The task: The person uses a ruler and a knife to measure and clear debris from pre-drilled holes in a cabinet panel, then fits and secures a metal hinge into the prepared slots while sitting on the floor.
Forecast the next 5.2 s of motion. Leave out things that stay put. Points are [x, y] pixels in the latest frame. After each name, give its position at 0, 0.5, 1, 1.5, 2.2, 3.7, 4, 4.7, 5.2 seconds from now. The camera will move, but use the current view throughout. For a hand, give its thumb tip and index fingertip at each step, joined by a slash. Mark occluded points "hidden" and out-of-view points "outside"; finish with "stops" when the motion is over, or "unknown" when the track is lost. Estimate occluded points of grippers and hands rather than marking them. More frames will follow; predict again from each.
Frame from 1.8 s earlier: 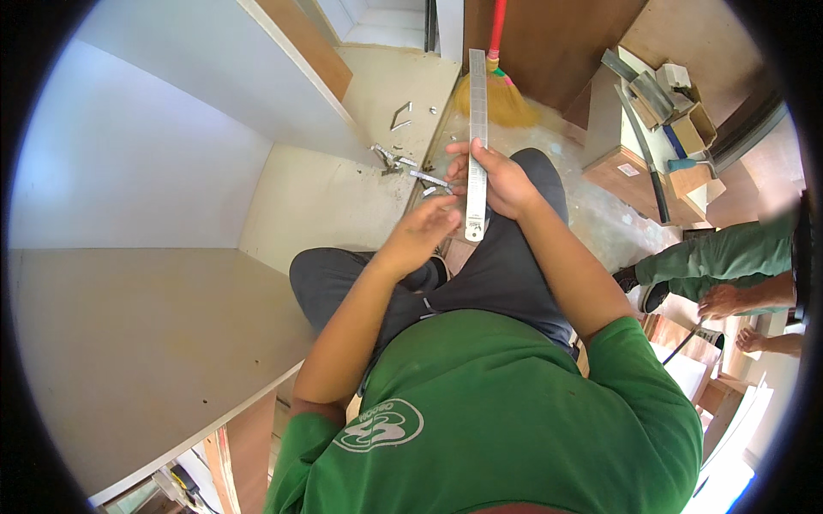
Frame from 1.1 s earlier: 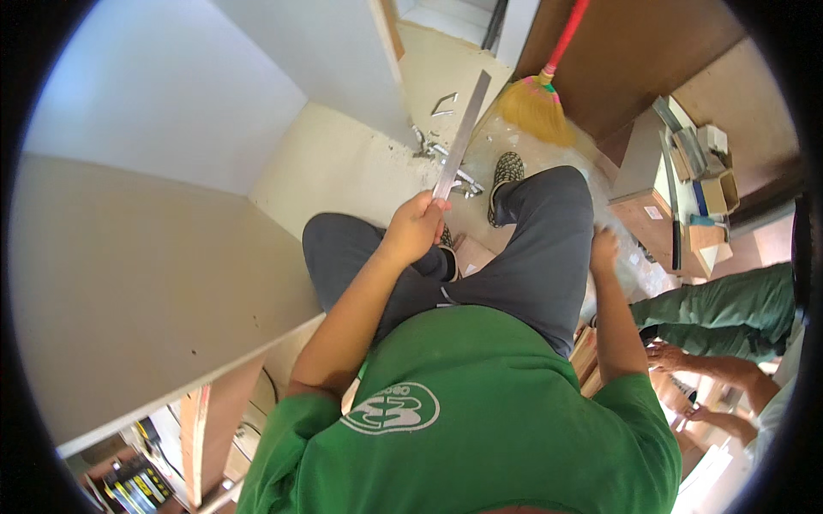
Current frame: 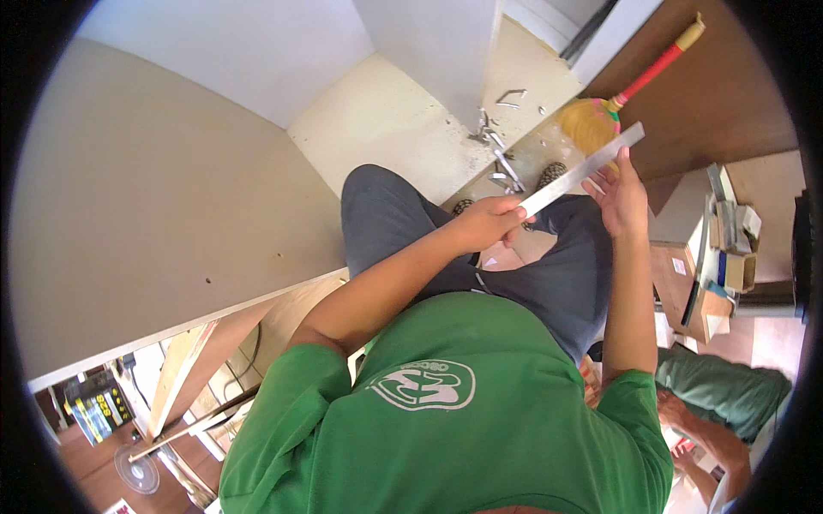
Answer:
steel ruler: [572, 177] [567, 125] [568, 116] stops
left hand: [522, 211]/[529, 221] [479, 158]/[481, 156] [480, 115]/[474, 125] [494, 135]/[487, 147] [483, 120]/[479, 116] [481, 112]/[478, 110] [483, 102]/[480, 101] [473, 100]/[472, 97] [474, 101]/[472, 99]
right hand: [620, 152]/[605, 152] [574, 93]/[572, 92] [566, 91]/[563, 91] [564, 95]/[562, 94] stops

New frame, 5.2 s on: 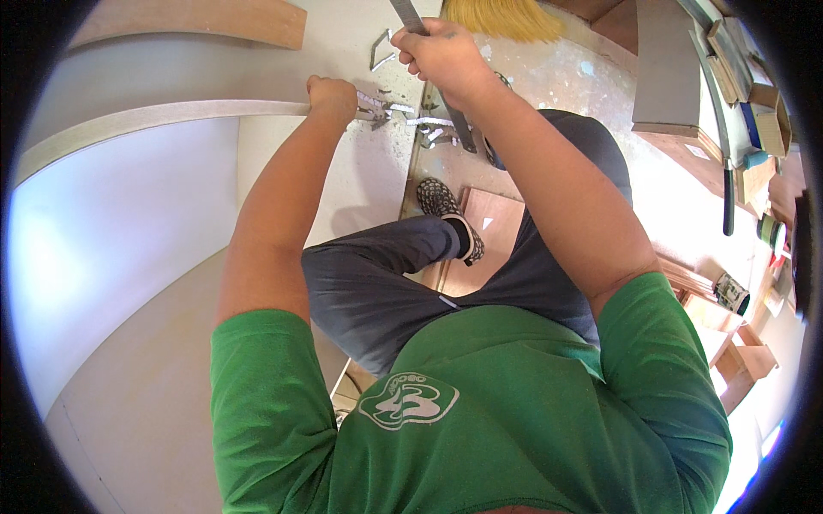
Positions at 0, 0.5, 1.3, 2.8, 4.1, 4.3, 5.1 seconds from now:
steel ruler: [427, 55] [412, 63] [382, 94] [355, 115] [367, 111] [369, 110] [370, 105]
left hand: [340, 107]/[338, 103] [434, 144]/[425, 114] [383, 143]/[385, 141] [363, 131]/[369, 141] [362, 128]/[373, 142] [363, 124]/[375, 139] [372, 108]/[377, 128]
right hand: [393, 38]/[397, 47] [388, 20]/[379, 43] [354, 73]/[373, 85] [325, 31]/[323, 40] unknown

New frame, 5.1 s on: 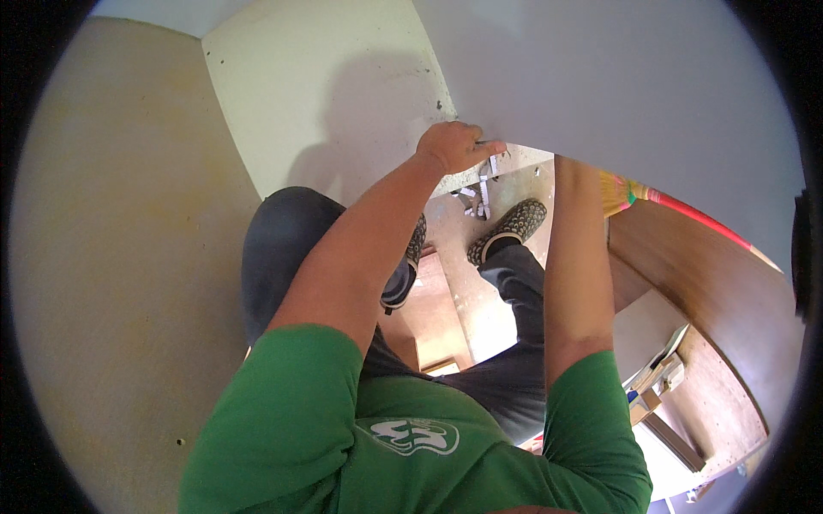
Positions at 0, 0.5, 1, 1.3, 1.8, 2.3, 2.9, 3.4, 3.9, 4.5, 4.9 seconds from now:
left hand: [502, 150]/[467, 151] [455, 154]/[438, 160] [455, 153]/[447, 155] [462, 149]/[450, 151] [479, 157]/[464, 155] [469, 158]/[454, 160] [469, 155]/[457, 154] [466, 152]/[455, 151] [459, 152]/[450, 151] [462, 150]/[452, 150] [472, 149]/[465, 148]

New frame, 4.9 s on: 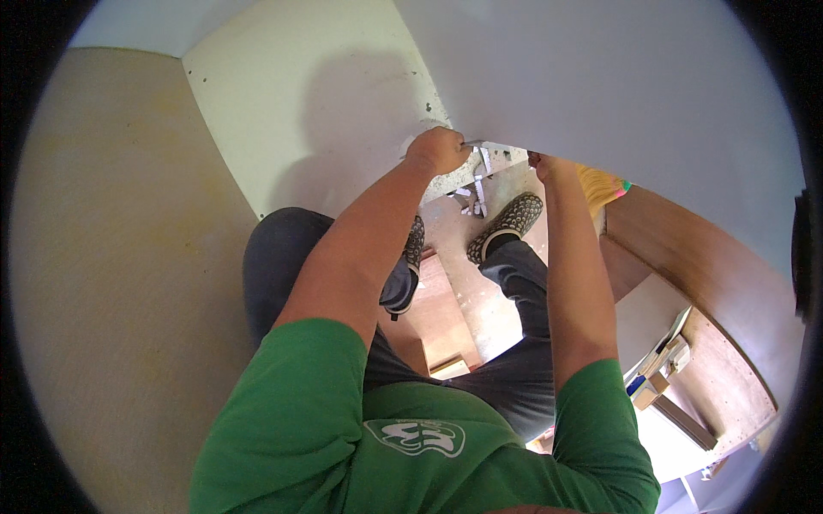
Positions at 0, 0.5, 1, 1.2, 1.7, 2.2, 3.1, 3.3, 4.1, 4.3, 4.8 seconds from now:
steel ruler: [478, 141] [483, 147] [482, 144] [483, 145] [492, 144] [501, 150] [561, 246] [563, 248] [565, 239] [558, 235] [553, 230]
left hand: [465, 148]/[457, 147] [446, 158]/[434, 158] [458, 150]/[449, 150] [457, 153]/[448, 152] [455, 154]/[444, 151] [470, 159]/[460, 150] [475, 134]/[451, 135] [473, 131]/[446, 129] [491, 177]/[472, 216] [535, 231]/[509, 278] [532, 272]/[528, 281]
right hand: [538, 114]/[540, 121] [534, 128]/[528, 147] [529, 125]/[535, 136] [531, 125]/[539, 136] [532, 131]/[528, 142] [536, 141]/[527, 156] [586, 252]/[573, 261] [592, 252]/[573, 262] [595, 244]/[573, 252] [590, 239]/[571, 244] [586, 233]/[568, 235]

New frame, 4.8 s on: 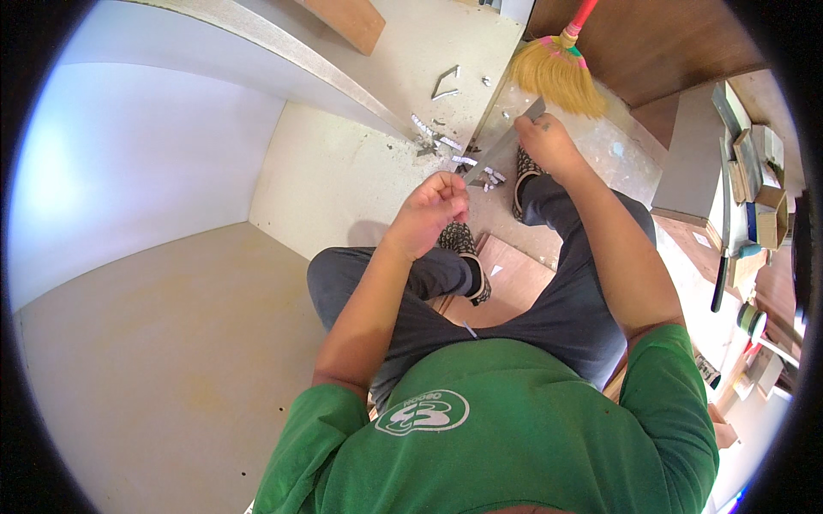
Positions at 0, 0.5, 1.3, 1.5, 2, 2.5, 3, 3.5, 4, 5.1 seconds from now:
steel ruler: [498, 145] [494, 147] [425, 126] [418, 134] [427, 141] [424, 144] [424, 143] stops
left hand: [453, 187]/[462, 195] [454, 199]/[450, 189] [401, 181]/[407, 182] [401, 182]/[405, 181] [418, 171]/[421, 171] [414, 174]/[418, 176] [416, 171]/[420, 173] [419, 163]/[421, 163] stops
right hand: [518, 122]/[524, 137] [520, 119]/[522, 138] [431, 82]/[440, 100] [428, 81]/[436, 94] [436, 81]/[441, 81] [428, 105]/[434, 115] [432, 101]/[434, 107] [425, 113]/[428, 125] [428, 117]/[430, 123] [426, 111]/[434, 119]

